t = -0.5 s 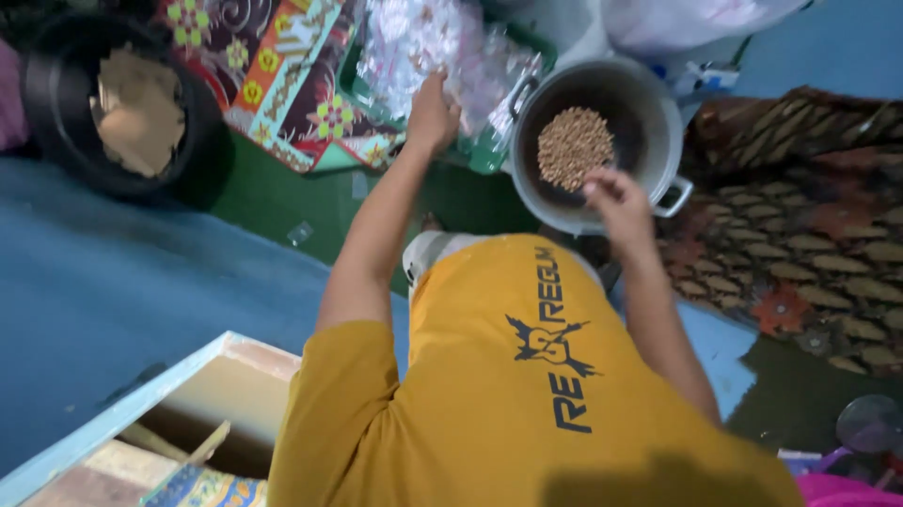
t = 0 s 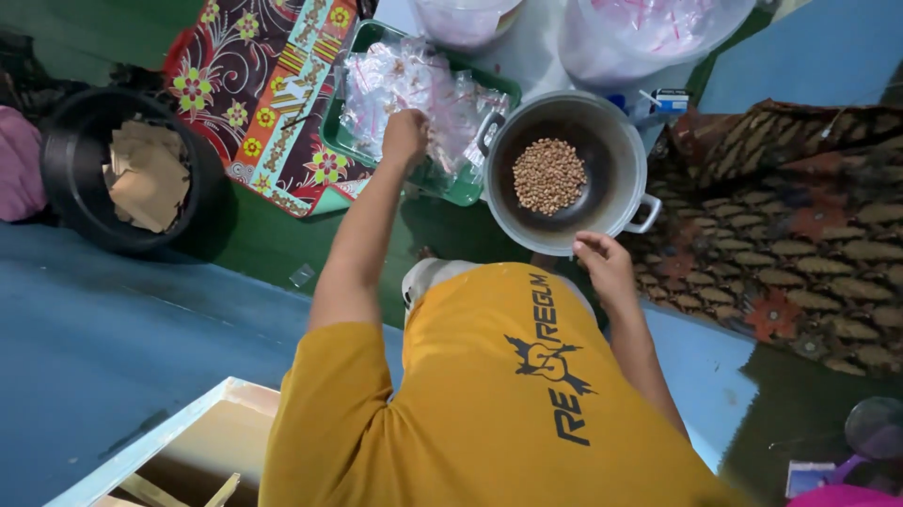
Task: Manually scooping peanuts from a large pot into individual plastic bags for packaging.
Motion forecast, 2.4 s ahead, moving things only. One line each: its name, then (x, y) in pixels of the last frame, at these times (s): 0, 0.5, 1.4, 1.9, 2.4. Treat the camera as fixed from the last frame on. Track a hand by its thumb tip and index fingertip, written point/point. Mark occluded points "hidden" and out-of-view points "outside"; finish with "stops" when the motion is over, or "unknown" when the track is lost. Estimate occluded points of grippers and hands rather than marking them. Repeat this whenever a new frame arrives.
small clear plastic bag: (419, 121) (408, 162) (514, 242) (513, 250) (501, 247)
left hand: (428, 128)/(426, 124) (404, 160)/(412, 151) (508, 252)/(508, 248) (522, 261)/(513, 256) (494, 248)/(492, 260)
right hand: (575, 244)/(579, 234) (536, 239)/(536, 221) (518, 241)/(524, 227) (518, 253)/(519, 249) (508, 247)/(514, 255)

